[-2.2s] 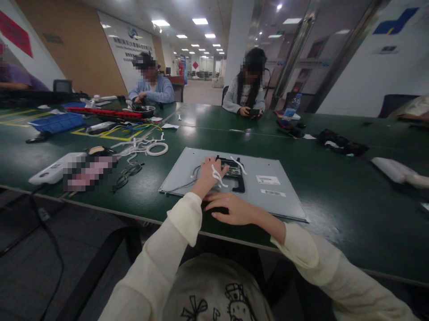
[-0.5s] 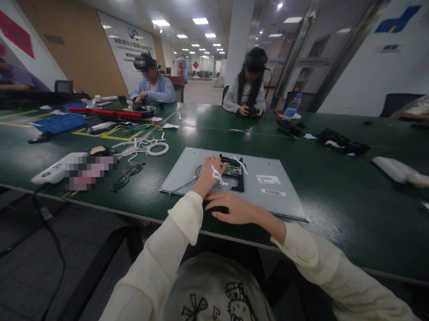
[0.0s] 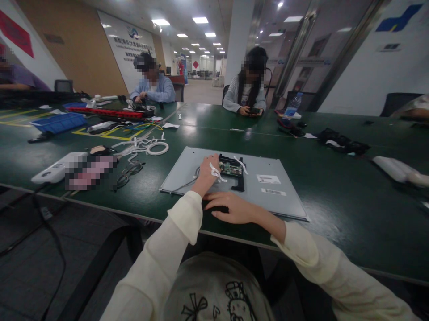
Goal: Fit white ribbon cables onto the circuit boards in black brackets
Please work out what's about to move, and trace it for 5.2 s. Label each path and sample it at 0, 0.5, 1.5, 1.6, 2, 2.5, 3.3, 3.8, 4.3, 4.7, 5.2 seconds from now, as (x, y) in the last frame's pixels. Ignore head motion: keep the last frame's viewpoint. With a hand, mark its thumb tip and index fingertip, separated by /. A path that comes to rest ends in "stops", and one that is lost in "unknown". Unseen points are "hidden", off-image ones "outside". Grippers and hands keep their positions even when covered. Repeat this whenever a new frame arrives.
white ribbon strip: (219, 177) (217, 176) (214, 175) (214, 175) (215, 175) (216, 180) (222, 180) (229, 175) stops
white ribbon strip: (214, 169) (213, 168) (211, 168) (211, 168) (211, 168) (213, 170) (218, 171) (225, 165) stops
left hand: (216, 165)/(217, 160) (214, 162)/(216, 162) (208, 162)/(210, 162) (209, 163)/(210, 162) (210, 164)/(210, 163) (233, 168)/(230, 156) (236, 167)/(232, 161) (237, 164)/(238, 162) unknown
right hand: (214, 215)/(204, 214) (214, 215)/(204, 214) (214, 215)/(204, 214) (214, 215)/(204, 214) (214, 215)/(204, 214) (214, 215)/(204, 214) (214, 215)/(204, 213) (251, 170)/(245, 161) (248, 182)/(242, 170) (251, 176)/(244, 173) (238, 177)/(238, 183)

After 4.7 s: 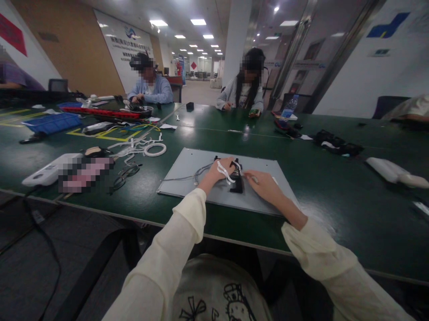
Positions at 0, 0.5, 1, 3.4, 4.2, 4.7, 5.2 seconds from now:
white ribbon strip: (227, 176) (228, 176) (256, 177) hidden (241, 184) stops
white ribbon strip: (222, 167) (221, 168) (208, 166) (201, 174) (205, 162) (201, 170) (200, 172)
left hand: (232, 165)/(234, 160) (230, 157)/(231, 152) (220, 150)/(223, 150) unknown
right hand: (248, 177)/(242, 174) (236, 178)/(236, 185) (251, 170)/(253, 178) (217, 180)/(209, 178) (214, 169)/(212, 171) (206, 176)/(206, 178) (202, 180)/(202, 182)

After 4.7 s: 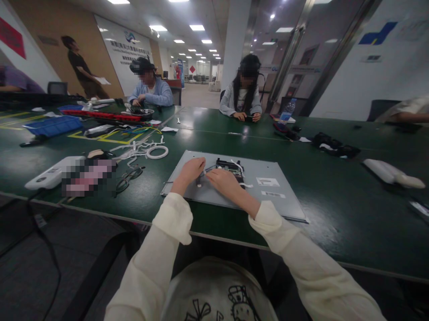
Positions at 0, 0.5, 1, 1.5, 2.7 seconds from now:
grey metal display panel: (233, 185) (233, 185) (233, 185) (233, 185) (317, 187)
circuit board in black bracket with wires: (230, 173) (230, 173) (230, 173) (230, 173) (303, 172)
white ribbon strip: (246, 185) (246, 185) (246, 185) (246, 185) (302, 182)
white ribbon strip: (204, 172) (204, 175) (204, 178) (204, 181) (280, 159)
right hand: (210, 178)/(210, 180) (206, 182)/(206, 184) (205, 194)/(208, 194) (207, 205)/(203, 193) (263, 164)/(263, 158)

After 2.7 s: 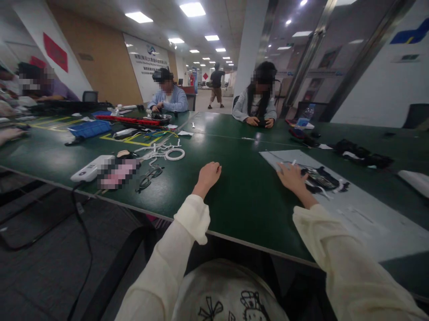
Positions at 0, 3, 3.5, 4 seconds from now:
grey metal display panel: (339, 196) (359, 191) stops
circuit board in black bracket with wires: (323, 180) hidden (354, 165) (291, 161)
white ribbon strip: (322, 191) hidden (360, 180) (296, 175)

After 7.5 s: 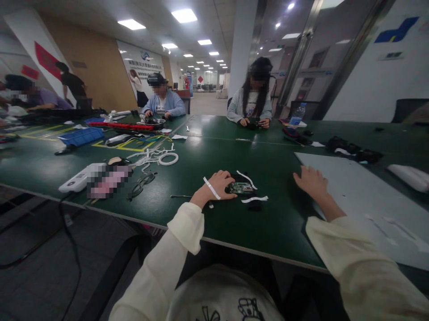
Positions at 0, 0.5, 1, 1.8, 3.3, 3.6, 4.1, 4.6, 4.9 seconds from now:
grey metal display panel: (359, 196) (361, 199) (338, 192) (262, 190) (242, 190) stops
circuit board in black bracket with wires: (241, 188) (241, 188) (241, 178) (237, 169) (245, 181) stops
white ribbon strip: (255, 199) (255, 199) (256, 186) (251, 176) (257, 194) stops
white ribbon strip: (212, 188) (212, 187) (209, 185) (205, 179) (216, 179) (215, 180) (236, 174) (233, 176) (233, 176)
white ribbon strip: (247, 178) (247, 179) (246, 167) (242, 158) (252, 173) (251, 173) (257, 177) stops
left hand: (236, 197)/(235, 183) (239, 196)/(234, 183) (238, 187)/(232, 176) (232, 178)/(228, 167) (239, 189)/(241, 177) (239, 189)/(240, 177) (249, 173)/(254, 170) (248, 175)/(249, 172) (247, 175)/(249, 173)
right hand: (293, 172)/(299, 166) (297, 173)/(298, 166) (283, 172)/(277, 170) (238, 216)/(227, 214) (236, 232)/(229, 233) (236, 228)/(231, 233) (265, 178)/(260, 177) (265, 183)/(258, 180) (261, 180)/(256, 181)

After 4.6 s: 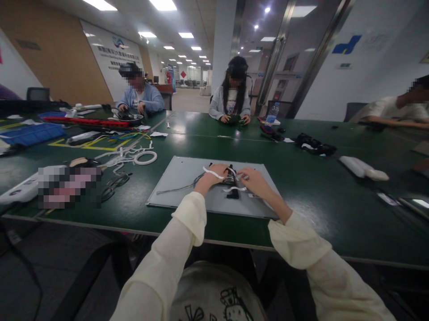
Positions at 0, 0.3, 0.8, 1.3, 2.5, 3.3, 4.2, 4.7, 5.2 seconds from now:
white ribbon strip: (213, 173) (213, 173) (214, 174) (214, 174) (213, 190) (209, 192) (213, 159) (193, 177) (192, 181)
left hand: (227, 171)/(229, 169) (226, 172)/(229, 169) (226, 172)/(228, 169) (226, 171)/(227, 168) (231, 184)/(227, 190) (225, 189)/(221, 188) (200, 190)/(198, 178) (188, 190)/(193, 186) (189, 188)/(191, 180)
right hand: (242, 178)/(237, 176) (239, 176)/(235, 177) (242, 178)/(240, 182) (240, 180)/(239, 183) (243, 186)/(241, 184) (238, 190)/(236, 178) (219, 163)/(215, 162) (201, 181)/(197, 179) (199, 188)/(197, 189)

